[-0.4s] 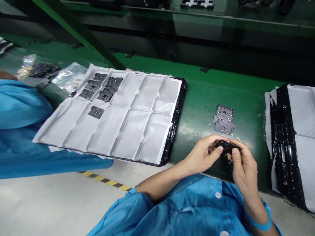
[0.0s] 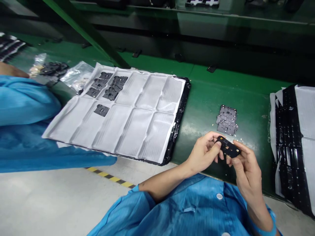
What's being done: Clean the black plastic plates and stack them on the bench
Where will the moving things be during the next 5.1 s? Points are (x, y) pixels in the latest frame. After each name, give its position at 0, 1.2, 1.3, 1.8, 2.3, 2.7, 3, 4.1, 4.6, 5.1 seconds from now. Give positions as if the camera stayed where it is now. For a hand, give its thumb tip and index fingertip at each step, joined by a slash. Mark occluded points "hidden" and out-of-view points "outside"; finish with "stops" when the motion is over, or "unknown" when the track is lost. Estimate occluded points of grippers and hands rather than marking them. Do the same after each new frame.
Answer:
black plastic plate: (228, 147) (226, 150) (228, 151) (229, 153) (229, 154) (229, 155) (228, 155) hidden hidden (225, 70)
left hand: (225, 143)/(225, 141) (223, 141)/(224, 147) (224, 142)/(225, 148) (227, 147)/(228, 151) (226, 147)/(225, 151) (227, 150)/(227, 153) (227, 148)/(224, 151) (214, 108)/(216, 107) (212, 66)/(204, 56) (224, 72)/(225, 71)
right hand: (234, 156)/(232, 144) (231, 156)/(229, 147) (233, 154)/(231, 146) (239, 151)/(233, 152) (237, 151)/(230, 151) (236, 151)/(232, 155) (236, 152)/(231, 150) (235, 160)/(230, 148) (237, 159)/(232, 154) (243, 157)/(238, 153)

